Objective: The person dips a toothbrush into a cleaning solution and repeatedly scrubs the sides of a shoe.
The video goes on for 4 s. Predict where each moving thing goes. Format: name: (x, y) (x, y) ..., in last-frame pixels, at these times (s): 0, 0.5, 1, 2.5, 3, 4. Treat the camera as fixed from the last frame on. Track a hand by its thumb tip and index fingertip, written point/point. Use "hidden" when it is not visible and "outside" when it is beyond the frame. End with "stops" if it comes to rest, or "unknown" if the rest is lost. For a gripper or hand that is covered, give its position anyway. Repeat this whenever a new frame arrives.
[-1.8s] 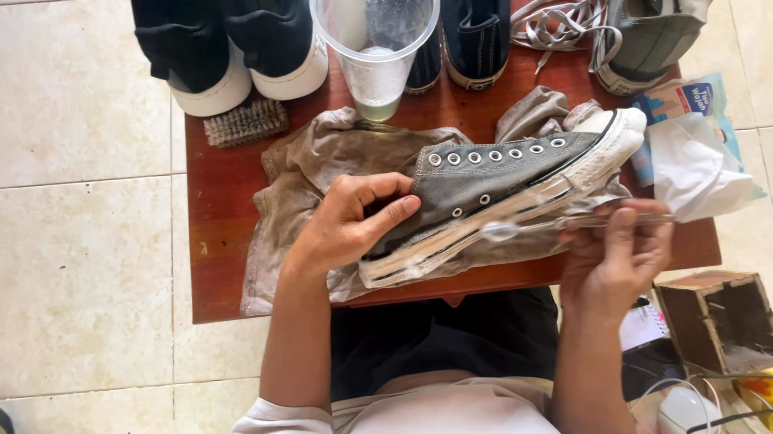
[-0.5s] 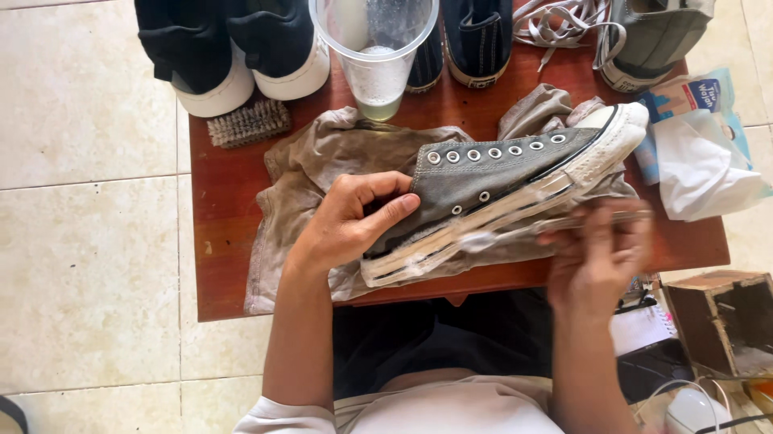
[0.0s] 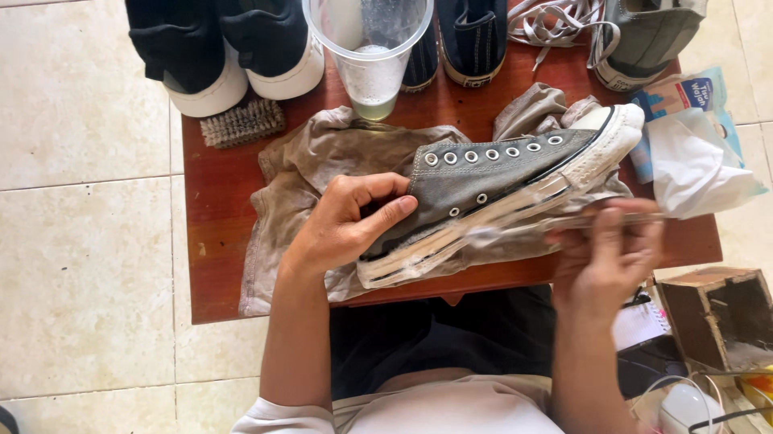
clear plastic toothbrush: (565, 223) (522, 234) (564, 219) (572, 216) (569, 225) (620, 224)
left hand: (416, 201)/(400, 221) (409, 202)/(417, 211) (415, 200)/(399, 218) stops
right hand: (612, 210)/(616, 209) (569, 219)/(572, 215) (613, 205)/(619, 205) (623, 206)/(627, 203) (619, 215)/(626, 219) (688, 225)/(675, 229)

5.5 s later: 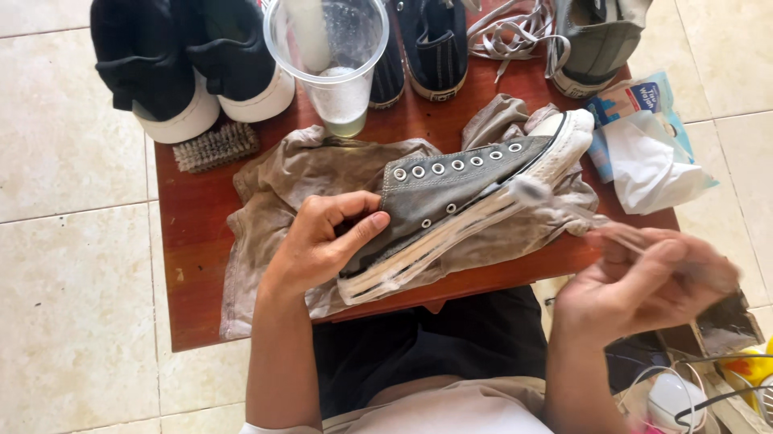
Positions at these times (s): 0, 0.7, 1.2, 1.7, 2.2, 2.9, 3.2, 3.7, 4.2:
clear plastic toothbrush: (606, 230) (592, 233) (564, 238) (522, 249) (557, 234) (506, 257) (513, 253) (563, 242) (528, 247)
left hand: (388, 217)/(376, 235) (386, 219)/(376, 237) (387, 221)/(379, 234) (387, 220)/(377, 235) (388, 219)/(379, 233) (385, 218)/(375, 237) (386, 218)/(372, 237) (386, 219)/(374, 239) (393, 218)/(391, 224)
right hand: (675, 239)/(679, 244) (628, 238)/(643, 254) (575, 246)/(566, 228) (542, 265)/(527, 246) (564, 248)/(558, 249) (527, 270)/(514, 251) (532, 265)/(520, 248) (568, 250)/(566, 237) (542, 259)/(538, 247)

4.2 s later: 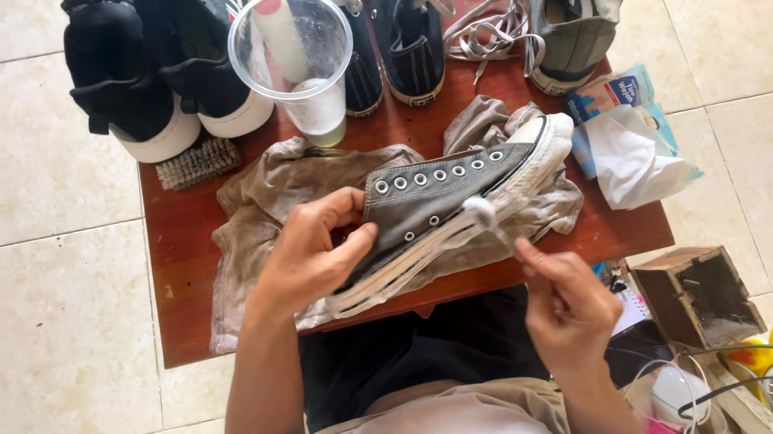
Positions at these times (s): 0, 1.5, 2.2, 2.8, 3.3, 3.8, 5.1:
gray laceless canvas sneaker: (448, 210) (420, 235) (421, 240) (422, 238) (415, 229) (418, 234) (412, 227)
clear plastic toothbrush: (515, 250) (538, 261) (519, 271) (527, 258) (561, 206) (549, 215) (566, 180)
left hand: (376, 227)/(374, 233) (364, 236)/(357, 153) (371, 240)/(394, 203) (369, 236)/(392, 203) (364, 224)/(386, 193) (365, 229)/(390, 197) (359, 224)/(383, 191)
right hand: (529, 261)/(523, 249) (553, 271)/(543, 257) (541, 287)/(531, 268) (547, 276)/(538, 257) (570, 232)/(565, 209) (560, 238)/(556, 218) (582, 198)/(573, 176)

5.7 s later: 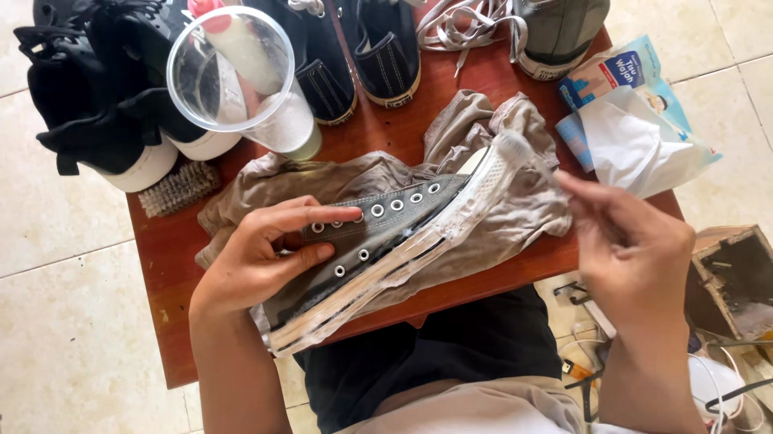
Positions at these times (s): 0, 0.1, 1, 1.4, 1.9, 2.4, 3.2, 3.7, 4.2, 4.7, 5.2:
gray laceless canvas sneaker: (389, 244) (389, 248) (392, 250) (391, 255) (391, 254) (393, 257) (388, 248) (410, 227) (397, 220) (420, 190) (375, 216)
clear plastic toothbrush: (554, 181) (548, 192) (560, 188) (555, 198) (556, 195) (547, 210) (533, 163) (555, 152) (516, 163) (601, 141) (517, 198)
left hand: (335, 247)/(354, 209) (336, 252)/(356, 215) (335, 254)/(358, 219) (335, 258)/(358, 223) (336, 257)/(361, 224) (337, 258)/(362, 226) (329, 248)/(355, 217) (456, 291)/(386, 107) (419, 270)/(202, 34) (372, 268)/(175, 124) (307, 294)/(182, 190)
right hand: (568, 205)/(563, 180) (564, 222)/(556, 193) (572, 210)/(567, 186) (573, 220)/(564, 197) (578, 221)/(562, 196) (571, 228)/(553, 211) (474, 220)/(491, 164) (456, 227)/(503, 144) (440, 272)/(461, 195) (500, 199)/(566, 118) (469, 219)/(507, 169)

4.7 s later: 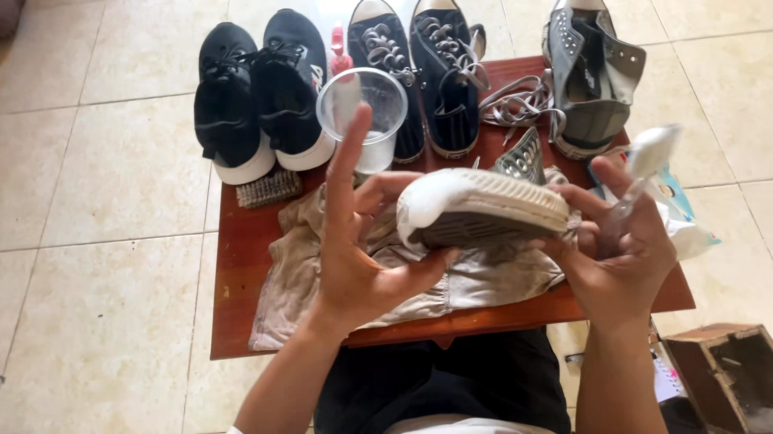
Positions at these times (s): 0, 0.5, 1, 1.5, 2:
gray laceless canvas sneaker: (489, 207) (447, 224) (425, 234) (417, 244) (412, 247)
clear plastic toothbrush: (626, 199) (557, 233) (499, 255) (430, 259) (389, 276)
left hand: (455, 249)/(362, 123) (388, 270)/(322, 174) (378, 275)/(312, 196) (369, 286)/(304, 219) (371, 281)/(317, 225)
right hand: (540, 234)/(600, 179) (511, 249)/(553, 206) (487, 265)/(508, 226) (441, 300)/(436, 254) (408, 284)/(406, 279)

